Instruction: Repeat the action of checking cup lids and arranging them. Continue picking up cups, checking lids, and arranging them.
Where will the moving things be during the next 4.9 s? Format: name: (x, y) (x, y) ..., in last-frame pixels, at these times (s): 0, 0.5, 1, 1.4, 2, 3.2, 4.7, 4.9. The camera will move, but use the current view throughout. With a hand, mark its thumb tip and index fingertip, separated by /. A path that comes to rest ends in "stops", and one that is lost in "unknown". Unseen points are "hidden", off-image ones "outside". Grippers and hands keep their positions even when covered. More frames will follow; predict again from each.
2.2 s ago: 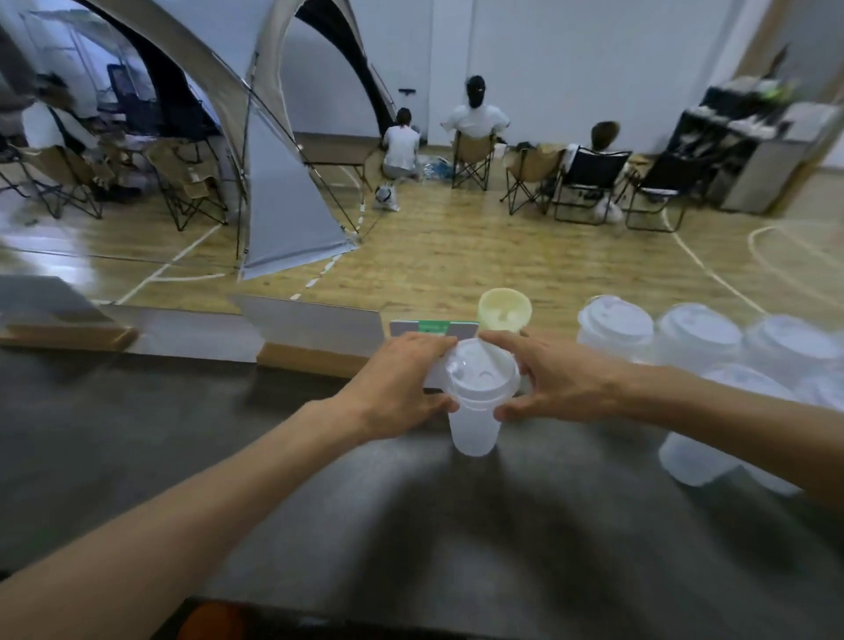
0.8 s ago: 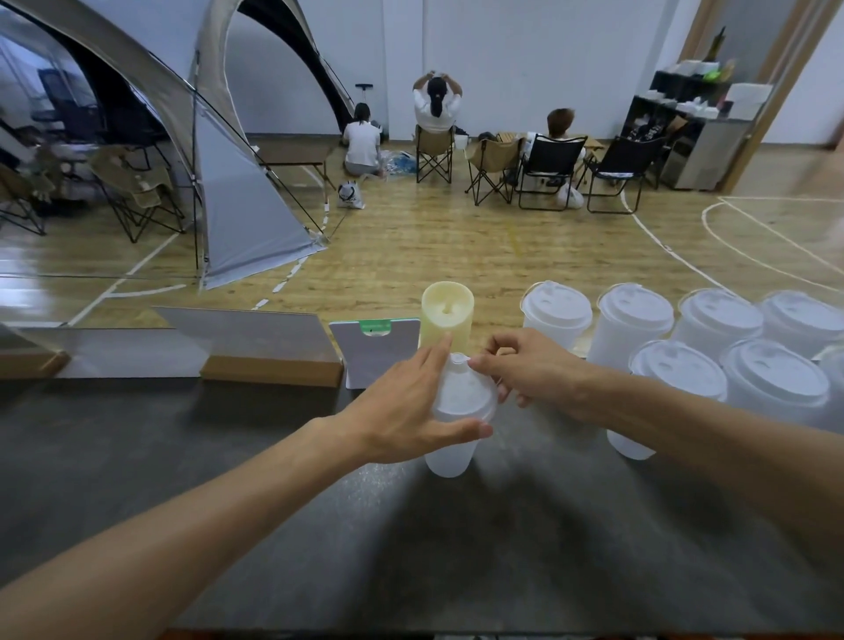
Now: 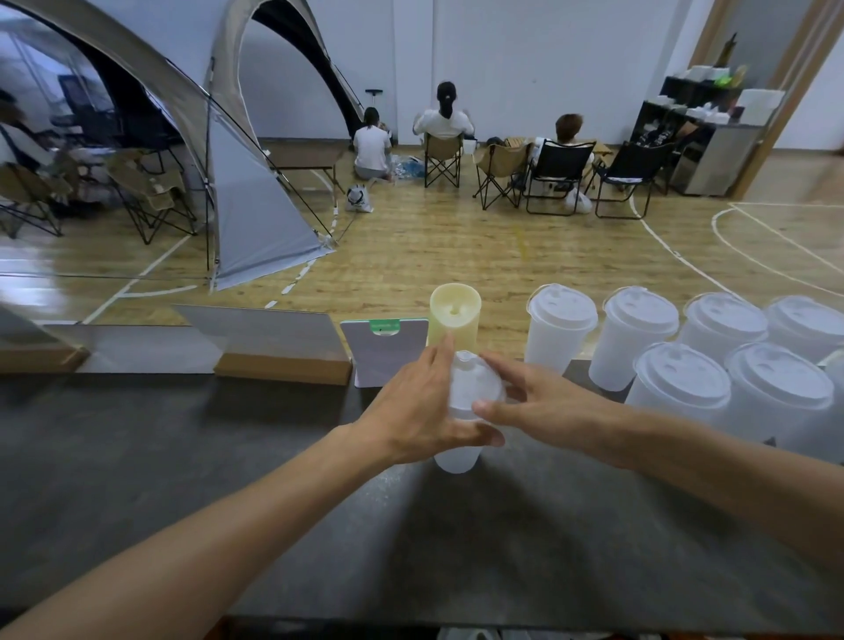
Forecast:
left hand: (508, 441)/(458, 328) (504, 428)/(463, 327) (450, 385)/(445, 340) (432, 363)/(440, 338) (451, 355)/(455, 343) (475, 433)/(463, 369) (62, 453)/(8, 374) outside
right hand: (468, 405)/(459, 364) (474, 404)/(479, 344) (473, 400)/(473, 343) (473, 401)/(471, 343) (470, 404)/(468, 348) (484, 402)/(482, 355) (84, 463)/(90, 378) outside

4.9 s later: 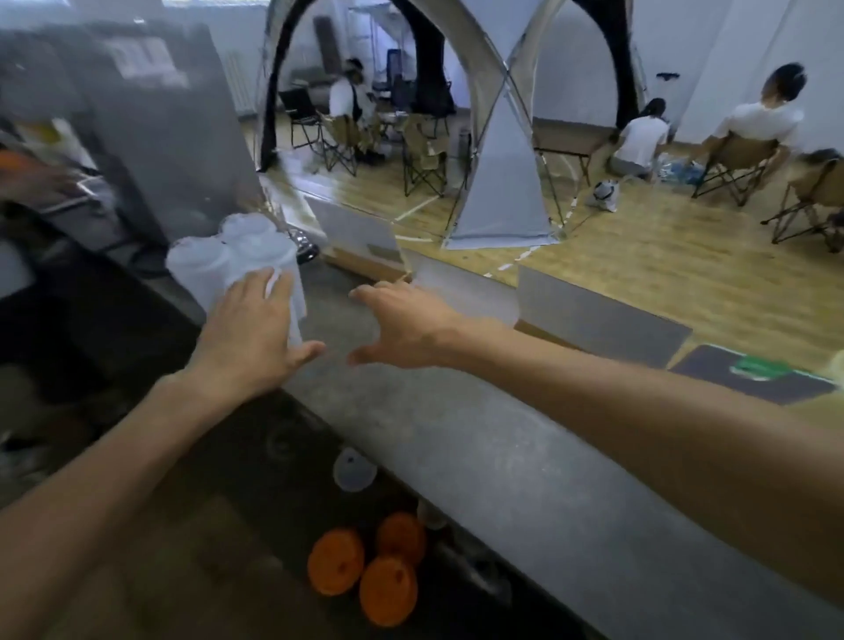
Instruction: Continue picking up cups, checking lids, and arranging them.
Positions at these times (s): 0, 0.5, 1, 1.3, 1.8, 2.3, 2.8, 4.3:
translucent plastic cup with white lid: (280, 315) (260, 309) (521, 357) outside outside outside outside outside
left hand: (324, 351)/(287, 277) (270, 321)/(241, 279) (518, 372)/(501, 304) (795, 499)/(786, 399) outside outside outside outside
right hand: (344, 357)/(357, 299) (262, 315)/(275, 280) (507, 367)/(524, 317) (804, 492)/(815, 422) outside outside outside outside

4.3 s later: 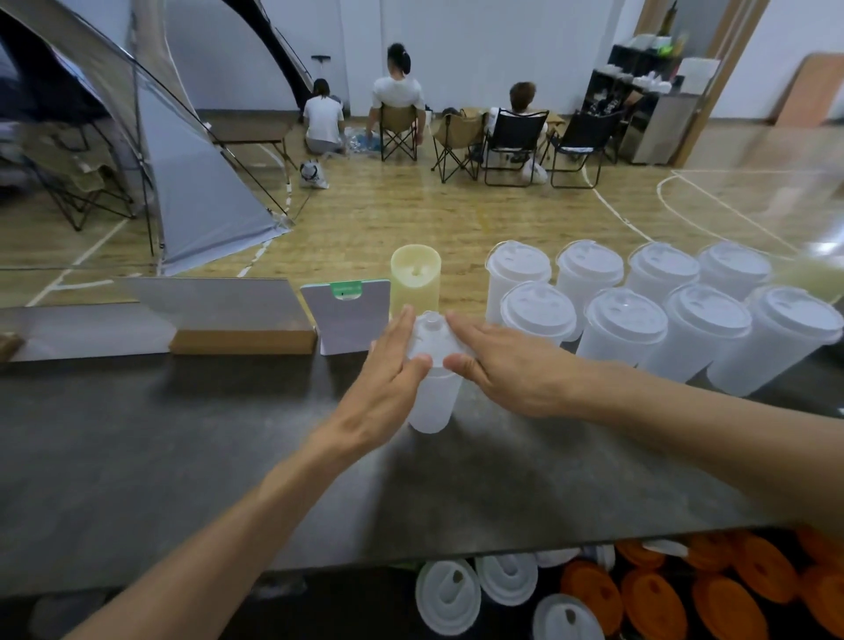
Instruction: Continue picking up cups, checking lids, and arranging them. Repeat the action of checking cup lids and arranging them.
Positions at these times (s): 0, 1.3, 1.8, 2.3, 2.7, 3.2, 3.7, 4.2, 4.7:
translucent plastic cup with white lid: (434, 372) (425, 372) (425, 374) (427, 378) (423, 377) (692, 425) (793, 416) (793, 426) (793, 426)
left hand: (424, 347)/(412, 306) (420, 311)/(428, 306) (438, 308)/(439, 310) (436, 316)/(434, 309) (430, 404)/(423, 333) (785, 460)/(743, 380) outside outside/(806, 333) (212, 397)/(170, 321)
right hand: (444, 355)/(446, 307) (447, 353)/(442, 303) (444, 354)/(438, 305) (446, 352)/(438, 304) (444, 367)/(435, 310) (789, 458)/(740, 367) outside outside/(843, 303) (248, 400)/(210, 320)

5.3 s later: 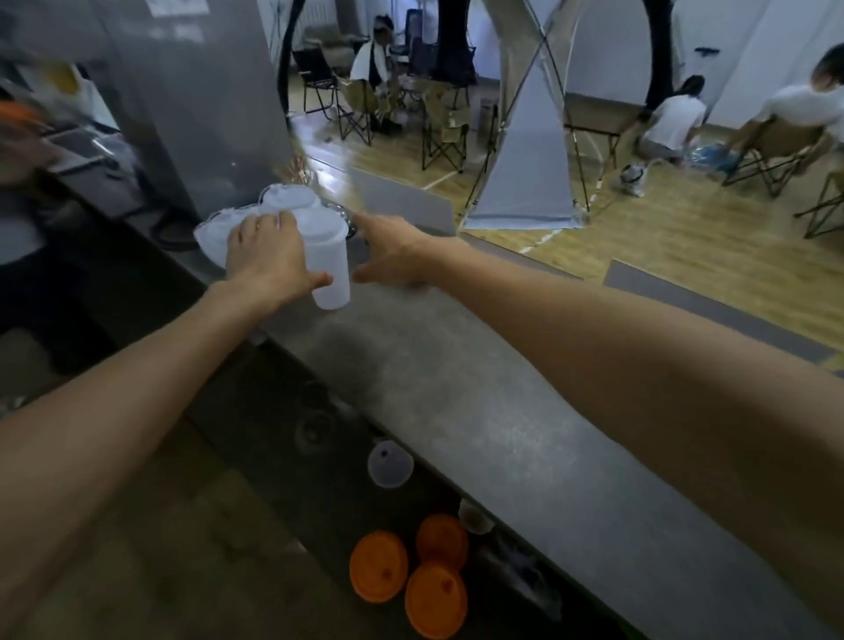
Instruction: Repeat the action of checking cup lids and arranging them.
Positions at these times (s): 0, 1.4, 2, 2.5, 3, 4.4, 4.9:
translucent plastic cup with white lid: (326, 257) outside outside outside outside outside outside
left hand: (337, 279)/(290, 230) outside outside outside outside outside outside
right hand: (356, 274)/(351, 224) outside outside outside outside outside outside

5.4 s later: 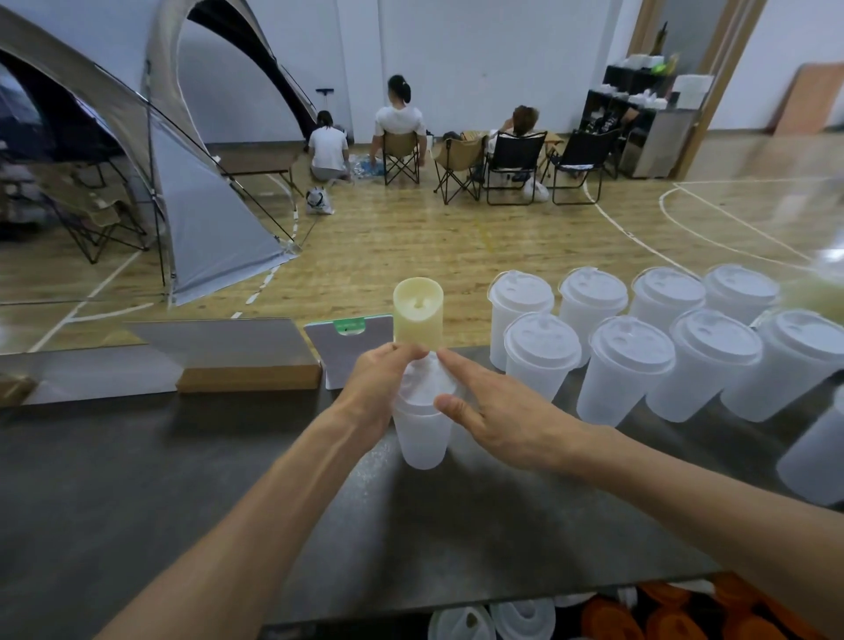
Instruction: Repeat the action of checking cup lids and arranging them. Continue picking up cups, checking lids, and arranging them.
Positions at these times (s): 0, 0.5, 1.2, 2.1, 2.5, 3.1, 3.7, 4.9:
translucent plastic cup with white lid: (423, 409) (429, 409) (793, 446) (775, 445) stops
translucent plastic cup with white lid: hidden hidden hidden hidden outside outside outside (493, 430)
left hand: (424, 346)/(432, 355) (427, 364)/(425, 359) (819, 463)/(756, 399) (446, 431)/(416, 361) outside outside outside (465, 395)/(462, 356)
right hand: (432, 394)/(435, 344) (437, 394)/(439, 346) (820, 477)/(779, 380) (468, 433)/(426, 338) outside outside outside (497, 361)/(518, 380)

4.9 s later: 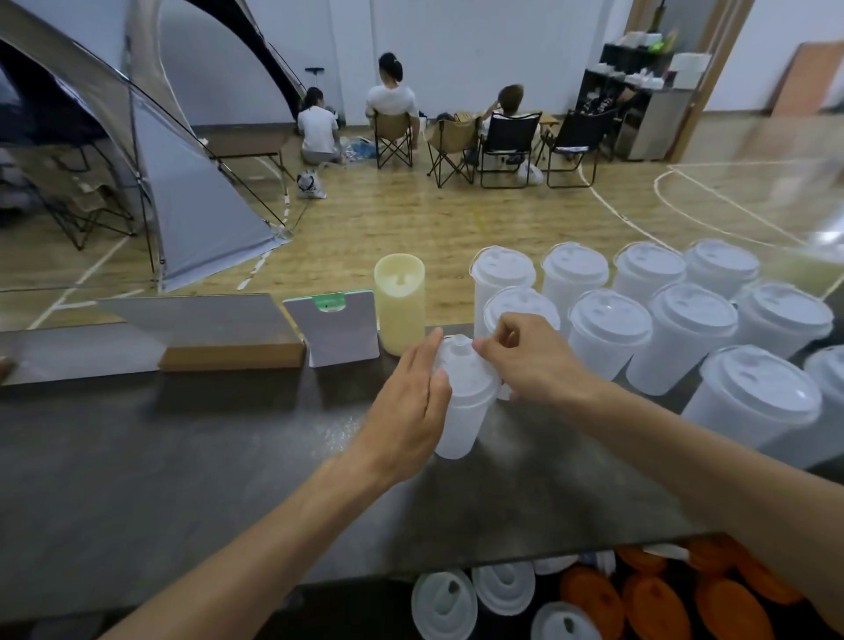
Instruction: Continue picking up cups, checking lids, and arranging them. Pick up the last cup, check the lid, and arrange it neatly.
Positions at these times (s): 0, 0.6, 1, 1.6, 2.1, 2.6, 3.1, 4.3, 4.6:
translucent plastic cup with white lid: (462, 396) (459, 396) (460, 397) (458, 397) (453, 397) (453, 397) (458, 400) (671, 412) (608, 424)
left hand: (441, 367)/(439, 329) (441, 366)/(438, 325) (440, 366)/(436, 329) (452, 376)/(428, 330) (424, 354)/(426, 331) (434, 342)/(445, 333) (459, 337)/(462, 333) (655, 449)/(605, 343) (367, 412)/(336, 339)
right hand: (474, 333)/(494, 352) (487, 349)/(484, 346) (472, 373)/(479, 333) (464, 383)/(472, 330) (461, 384)/(464, 329) (462, 381)/(464, 329) (464, 381)/(466, 330) (653, 420)/(641, 325) (338, 422)/(329, 341)

